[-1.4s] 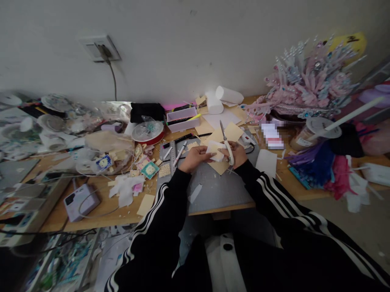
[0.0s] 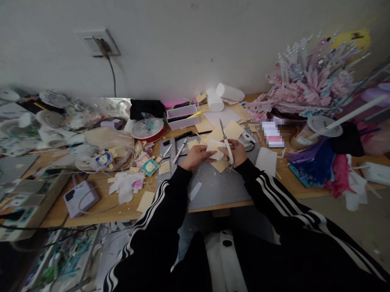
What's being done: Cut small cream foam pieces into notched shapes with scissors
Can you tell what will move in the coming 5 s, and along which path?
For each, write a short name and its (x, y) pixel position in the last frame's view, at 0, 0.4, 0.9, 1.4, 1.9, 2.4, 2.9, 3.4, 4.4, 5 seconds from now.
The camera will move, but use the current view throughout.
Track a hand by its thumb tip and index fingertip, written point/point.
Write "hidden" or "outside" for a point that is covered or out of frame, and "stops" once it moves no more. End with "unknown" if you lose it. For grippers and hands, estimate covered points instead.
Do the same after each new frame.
white-handled scissors: (226, 143) (226, 143) (229, 140) (231, 139) (234, 138) (219, 159) stops
small cream foam piece: (216, 153) (216, 154) (216, 146) (214, 140) (206, 140) (197, 135) (199, 136) (200, 137) (195, 134) (199, 135)
translucent white paper square: (213, 147) (213, 148) (213, 143) (219, 143) (221, 152) hidden hidden hidden hidden hidden
left hand: (218, 153)/(216, 152) (219, 154)/(216, 154) (219, 151)/(216, 147) (218, 144)/(218, 146) (208, 139)/(206, 141) (196, 137)/(194, 137) (196, 138)/(196, 137) (198, 139)/(197, 138) (193, 137)/(193, 136) (197, 138)/(197, 137)
right hand: (216, 148)/(223, 143) (216, 149)/(223, 144) (217, 146)/(225, 142) (219, 142)/(227, 140) (225, 139)/(228, 139) (214, 167)/(213, 165) (214, 167)/(212, 164) (214, 168)/(211, 164) (215, 170)/(213, 165) (212, 167)/(212, 164)

